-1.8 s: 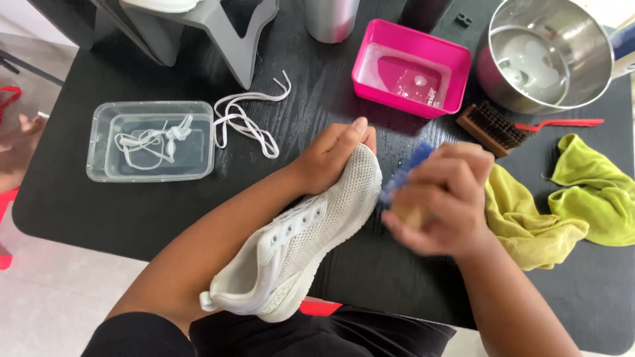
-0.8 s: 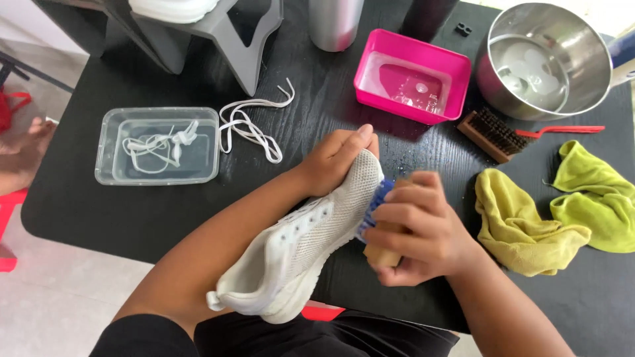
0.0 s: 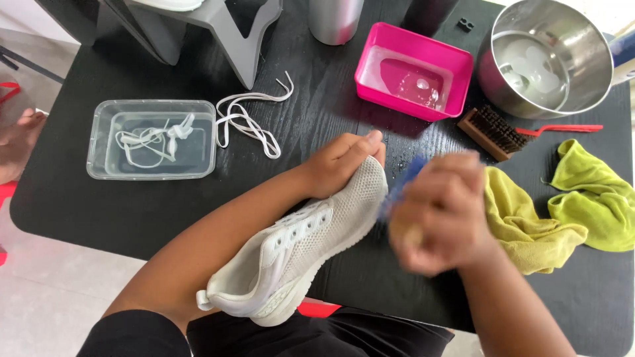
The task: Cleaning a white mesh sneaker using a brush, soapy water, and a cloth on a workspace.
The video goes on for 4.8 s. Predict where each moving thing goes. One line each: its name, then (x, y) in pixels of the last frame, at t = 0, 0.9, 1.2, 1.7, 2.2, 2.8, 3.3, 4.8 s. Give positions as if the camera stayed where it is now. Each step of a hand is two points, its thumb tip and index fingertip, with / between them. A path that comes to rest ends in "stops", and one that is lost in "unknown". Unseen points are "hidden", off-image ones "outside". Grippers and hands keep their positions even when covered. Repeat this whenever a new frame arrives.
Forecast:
wooden brush with blue bristles: (409, 198) (401, 216) (386, 227) (406, 196) (397, 200) (400, 199) (382, 220) (389, 214)
left hand: (378, 135)/(373, 177) (384, 144)/(373, 189) (380, 135)/(371, 179) (365, 119)/(362, 165) (363, 117)/(365, 159) (365, 119)/(368, 159) (366, 113)/(364, 163) (366, 119)/(368, 161)
right hand: (400, 226)/(396, 219) (392, 266)/(385, 235) (372, 280)/(367, 248) (381, 214)/(383, 213) (377, 211)/(375, 207) (377, 214)/(378, 207) (361, 258)/(362, 235) (378, 253)/(371, 235)

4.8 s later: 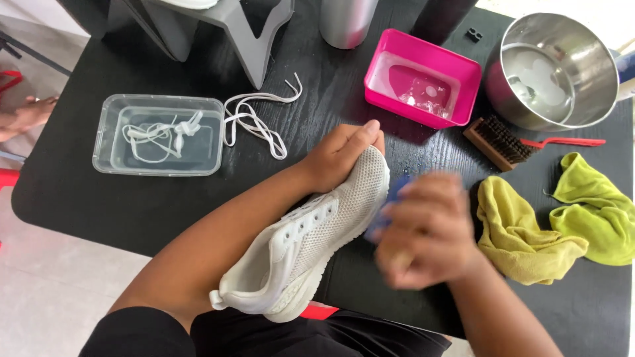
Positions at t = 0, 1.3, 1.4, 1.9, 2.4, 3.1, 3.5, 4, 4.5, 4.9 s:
wooden brush with blue bristles: (395, 220) (391, 216) (401, 204) (388, 233) (415, 200) (406, 222) (404, 225) (413, 201) (405, 221) (399, 223)
left hand: (375, 124)/(375, 166) (372, 116)/(374, 159) (370, 109)/(364, 159) (377, 118)/(370, 168) (377, 122)/(370, 170) (393, 130)/(374, 177) (391, 129)/(375, 178) (383, 130)/(369, 178) (389, 131)/(374, 178) (391, 134)/(372, 181)
right hand: (382, 259)/(376, 240) (370, 244)/(371, 223) (380, 230)/(381, 203) (365, 262)/(368, 237) (392, 228)/(397, 194) (388, 251)/(382, 210) (383, 251)/(382, 213) (392, 219)/(395, 185) (384, 254)/(380, 218) (379, 249)/(379, 221)

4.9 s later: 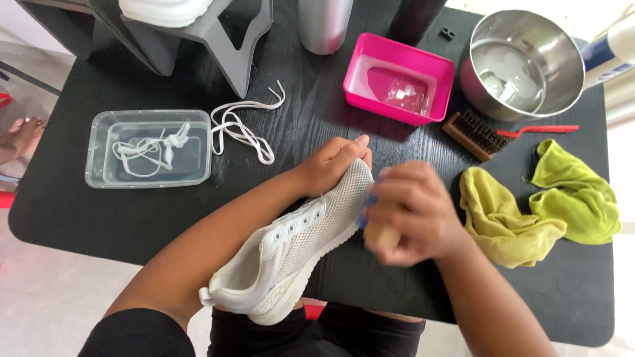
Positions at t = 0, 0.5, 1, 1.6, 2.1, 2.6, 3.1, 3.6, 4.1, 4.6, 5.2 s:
wooden brush with blue bristles: (381, 218) (387, 221) (386, 204) (378, 222) (382, 227) (389, 209) (379, 237) (394, 204) (375, 231) (395, 199) (397, 201)
right hand: (364, 244)/(362, 217) (375, 261)/(370, 228) (371, 231)/(375, 200) (361, 246)/(361, 219) (366, 255)/(365, 226) (370, 229)/(376, 204) (363, 271)/(364, 241) (375, 228)/(379, 198) (359, 265)/(360, 236) (381, 224)/(384, 194) (377, 223)/(381, 202)

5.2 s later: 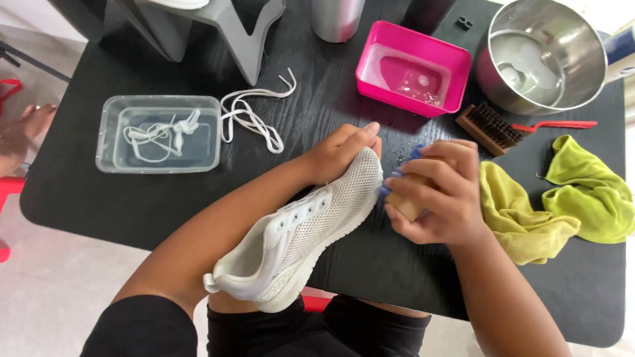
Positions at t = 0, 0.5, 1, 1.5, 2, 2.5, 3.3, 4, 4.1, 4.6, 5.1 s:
white mesh sneaker: (299, 234) (299, 234) (298, 232) (301, 233) (297, 239) (302, 236) (316, 248) (322, 250) (322, 250) (310, 215) (297, 263)
wooden brush with blue bristles: (409, 186) (377, 220) (402, 192) (389, 197) (399, 210) (449, 136) (444, 189) stops
mustard yellow cloth: (523, 218) (523, 218) (523, 218) (523, 218) (523, 218) (523, 218) (523, 218) (523, 211) (564, 209) (308, 288) (351, 225)
left hand: (380, 121)/(364, 169) (377, 123)/(363, 169) (374, 116)/(364, 168) (373, 116)/(364, 166) (380, 127)/(366, 176) (369, 116)/(364, 168) (401, 143)/(391, 186) (404, 150)/(395, 194) (401, 145)/(394, 191) (344, 93)/(355, 145) (373, 124)/(376, 178)
right hand: (386, 211)/(390, 190) (361, 253)/(360, 230) (380, 232)/(384, 208) (374, 236)/(379, 227) (385, 245)/(384, 229) (484, 132)/(455, 119) (425, 203)/(464, 201) (524, 220)/(545, 224) (567, 226)/(586, 234) (343, 303)/(334, 289) (384, 260)/(379, 232)

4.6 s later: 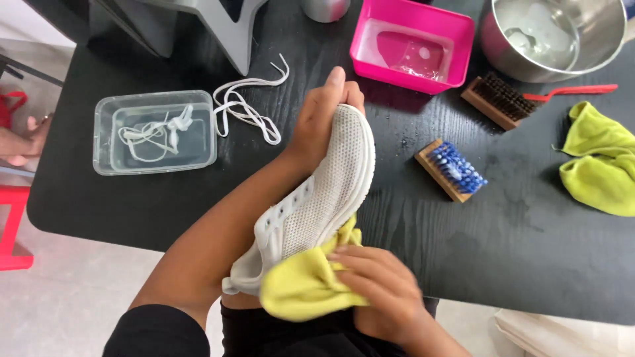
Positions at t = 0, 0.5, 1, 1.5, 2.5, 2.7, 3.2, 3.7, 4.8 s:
white mesh sneaker: (311, 203) (300, 253) (315, 227) (319, 228) (362, 209) (356, 204) (335, 200) (326, 130) (331, 142)
mustard yellow cloth: (313, 278) (354, 211) (547, 199) (520, 172) stops
left hand: (338, 71)/(354, 127) (371, 102)/(378, 160) (352, 93)/(375, 151) (369, 95)/(384, 153) (327, 257)/(339, 182) (339, 259)/(325, 185) (305, 223)/(310, 165) (301, 159)/(298, 106) (298, 168)/(297, 118)
right hand: (349, 292)/(340, 277) (390, 245)/(383, 217) (551, 219)/(561, 208) (408, 232)/(407, 190) (380, 237)/(394, 179) (383, 225)/(385, 190) outside (356, 284)/(366, 288) (265, 264)/(271, 276)

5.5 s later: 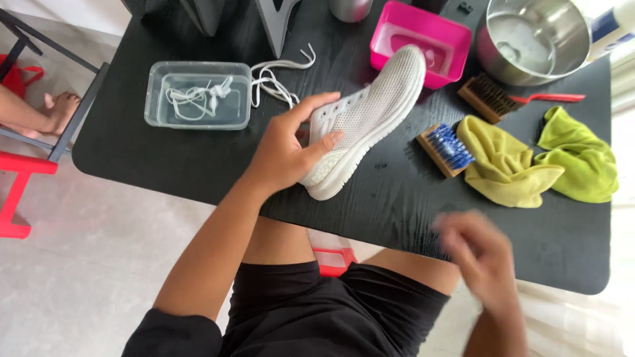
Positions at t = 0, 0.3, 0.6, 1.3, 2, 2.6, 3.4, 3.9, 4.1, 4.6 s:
white mesh sneaker: (361, 123) (359, 115) (355, 128) (414, 52) (403, 49) (402, 52) (404, 58) (386, 44) stops
wooden brush with blue bristles: (446, 150) (446, 150) (438, 147) (613, 2) (527, 38) (539, 34) outside (572, 2) outside outside
left hand: (340, 137)/(339, 99) (343, 134)/(325, 82) (343, 144)/(335, 123) (382, 81)/(430, 52) (383, 57)/(413, 55) (388, 65)/(415, 58) (386, 75)/(419, 71) (367, 63)/(402, 56) stops
right hand: (447, 234)/(437, 230) (431, 178)/(470, 155) (437, 168)/(461, 156) outside (515, 45)/(533, 30) (527, 44)/(548, 27) outside (565, 3)/outside outside outside

